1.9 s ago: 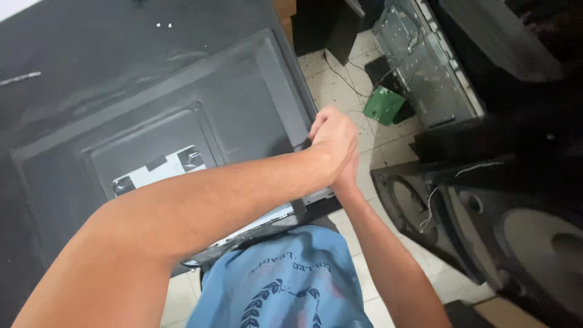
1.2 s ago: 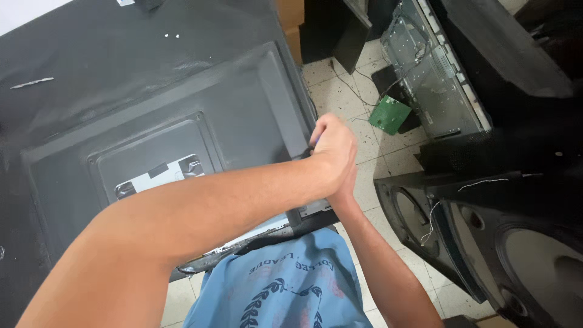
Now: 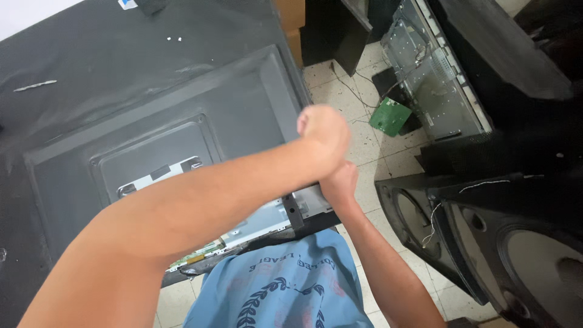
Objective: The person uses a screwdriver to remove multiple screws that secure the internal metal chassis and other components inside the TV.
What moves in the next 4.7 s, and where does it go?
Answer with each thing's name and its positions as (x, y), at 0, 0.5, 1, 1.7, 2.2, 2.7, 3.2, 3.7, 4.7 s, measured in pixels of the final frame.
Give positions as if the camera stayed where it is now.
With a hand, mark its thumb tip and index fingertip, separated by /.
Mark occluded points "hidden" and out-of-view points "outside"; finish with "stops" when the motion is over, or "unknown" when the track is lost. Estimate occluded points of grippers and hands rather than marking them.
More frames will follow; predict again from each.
left hand: (323, 149)/(319, 148) (272, 82)/(291, 89) (282, 84)/(293, 88) (281, 84)/(288, 102) (295, 81)/(298, 92) (287, 83)/(294, 100) (294, 93)/(288, 98) (298, 89)/(299, 87) (284, 87)/(287, 96)
right hand: (319, 155)/(321, 161) (320, 153)/(319, 153) (320, 153)/(319, 154) (334, 133)/(332, 138) (316, 96)/(314, 104) (310, 113)/(311, 118) (302, 107)/(307, 116) (305, 109)/(307, 115) (298, 108)/(309, 115)

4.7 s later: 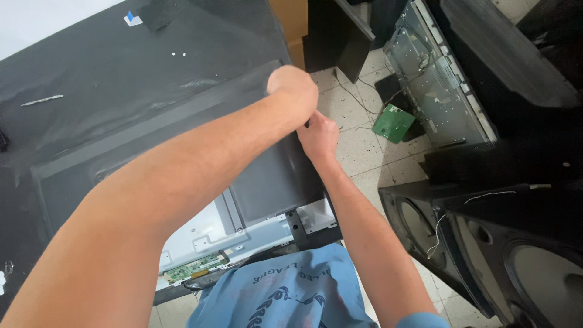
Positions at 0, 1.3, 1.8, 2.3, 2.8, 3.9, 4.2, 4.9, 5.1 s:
left hand: (288, 103)/(292, 111) (253, 48)/(262, 50) (251, 47)/(264, 50) (274, 45)/(268, 53) (275, 40)/(280, 51) (278, 44)/(279, 52) (262, 39)/(273, 55) (269, 40)/(276, 49) (279, 49)/(275, 53)
right hand: (303, 122)/(314, 129) (308, 110)/(307, 112) (308, 111)/(307, 112) (306, 110)/(306, 109) (322, 89)/(330, 100) (290, 74)/(294, 80) (292, 74)/(296, 75) (287, 70)/(293, 76) (288, 65)/(287, 74)

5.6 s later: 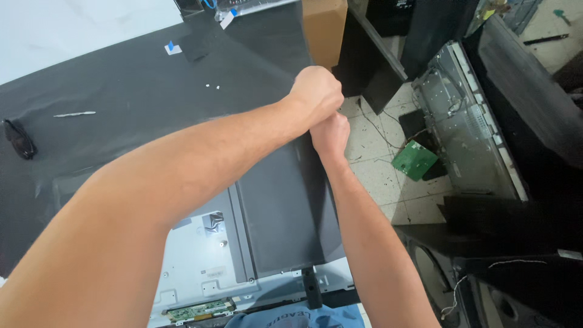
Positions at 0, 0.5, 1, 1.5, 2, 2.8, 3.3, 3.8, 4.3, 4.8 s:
blue and yellow screwdriver: hidden hidden hidden hidden hidden (260, 73) (172, 102) (199, 103) (196, 105) (215, 111)
left hand: (317, 101)/(310, 110) (313, 104)/(310, 105) (317, 96)/(314, 96) (315, 98)/(314, 98) (316, 101)/(314, 99) (252, 89)/(255, 76) (180, 96)/(147, 79) (215, 105)/(198, 94) (209, 108)/(193, 97) (227, 124)/(224, 129)
right hand: (322, 121)/(319, 129) (321, 120)/(320, 129) (321, 119)/(318, 127) (321, 120)/(317, 127) (320, 121)/(316, 129) (310, 111)/(306, 109) (280, 94)/(279, 87) (211, 85)/(218, 100) (203, 87)/(214, 103) (191, 108)/(230, 125)

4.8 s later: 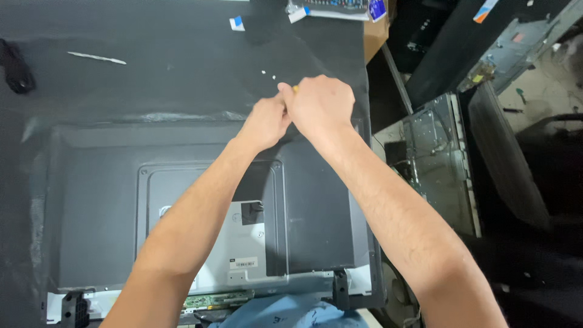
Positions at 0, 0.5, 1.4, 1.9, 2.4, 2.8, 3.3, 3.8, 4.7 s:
blue and yellow screwdriver: (292, 97) (292, 103) (288, 105) (283, 94) (288, 100) (285, 82) (286, 87) (285, 88) (276, 95)
right hand: (284, 89)/(310, 115) (308, 102)/(300, 98) (278, 90)/(311, 102) (282, 98)/(298, 100) (286, 85)/(292, 94) (292, 73)/(298, 66) (289, 73)/(298, 74) (283, 86)/(291, 93) (304, 83)/(300, 87)

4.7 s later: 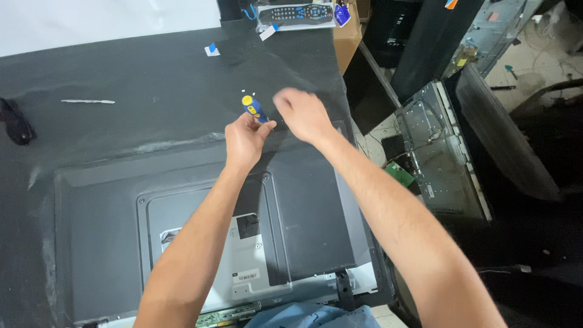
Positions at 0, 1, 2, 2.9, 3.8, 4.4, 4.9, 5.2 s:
blue and yellow screwdriver: (257, 111) (173, 121) (186, 138) (180, 125) (177, 121) (188, 135) stops
left hand: (270, 123)/(265, 126) (187, 132)/(183, 131) (197, 143)/(194, 146) (199, 138)/(193, 143) (198, 138)/(193, 143) (199, 141)/(195, 141) stops
right hand: (277, 96)/(276, 101) (208, 106)/(218, 140) (165, 115)/(191, 137) (150, 115)/(186, 131) (145, 110)/(185, 126) (168, 127)/(187, 124) (156, 123)/(191, 136) (148, 137)/(190, 129)

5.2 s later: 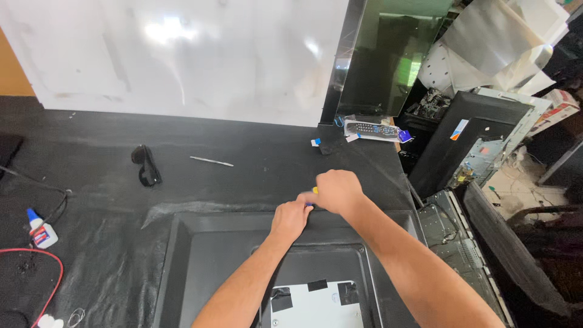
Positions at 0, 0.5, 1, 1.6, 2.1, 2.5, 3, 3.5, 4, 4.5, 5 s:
blue and yellow screwdriver: (312, 200) (310, 195) (309, 200) (312, 194) (305, 195) (276, 198) (177, 234) (226, 190) (231, 193) (240, 204) (240, 204)
left hand: (310, 207)/(301, 210) (309, 204)/(304, 208) (308, 206)/(303, 209) (308, 205)/(306, 208) (311, 205)/(300, 209) (301, 210)/(290, 216) (207, 233)/(200, 226) (235, 199)/(232, 201) (239, 202)/(234, 204) (241, 209)/(239, 210) (247, 210)/(239, 213)
right hand: (301, 198)/(328, 197) (308, 200)/(312, 187) (315, 204)/(308, 192) (306, 199)/(312, 184) (305, 190)/(306, 184) (307, 196)/(301, 213) (262, 254)/(266, 275) (268, 200)/(264, 225) (229, 178)/(243, 202) (235, 193)/(255, 205) (230, 193)/(254, 199)

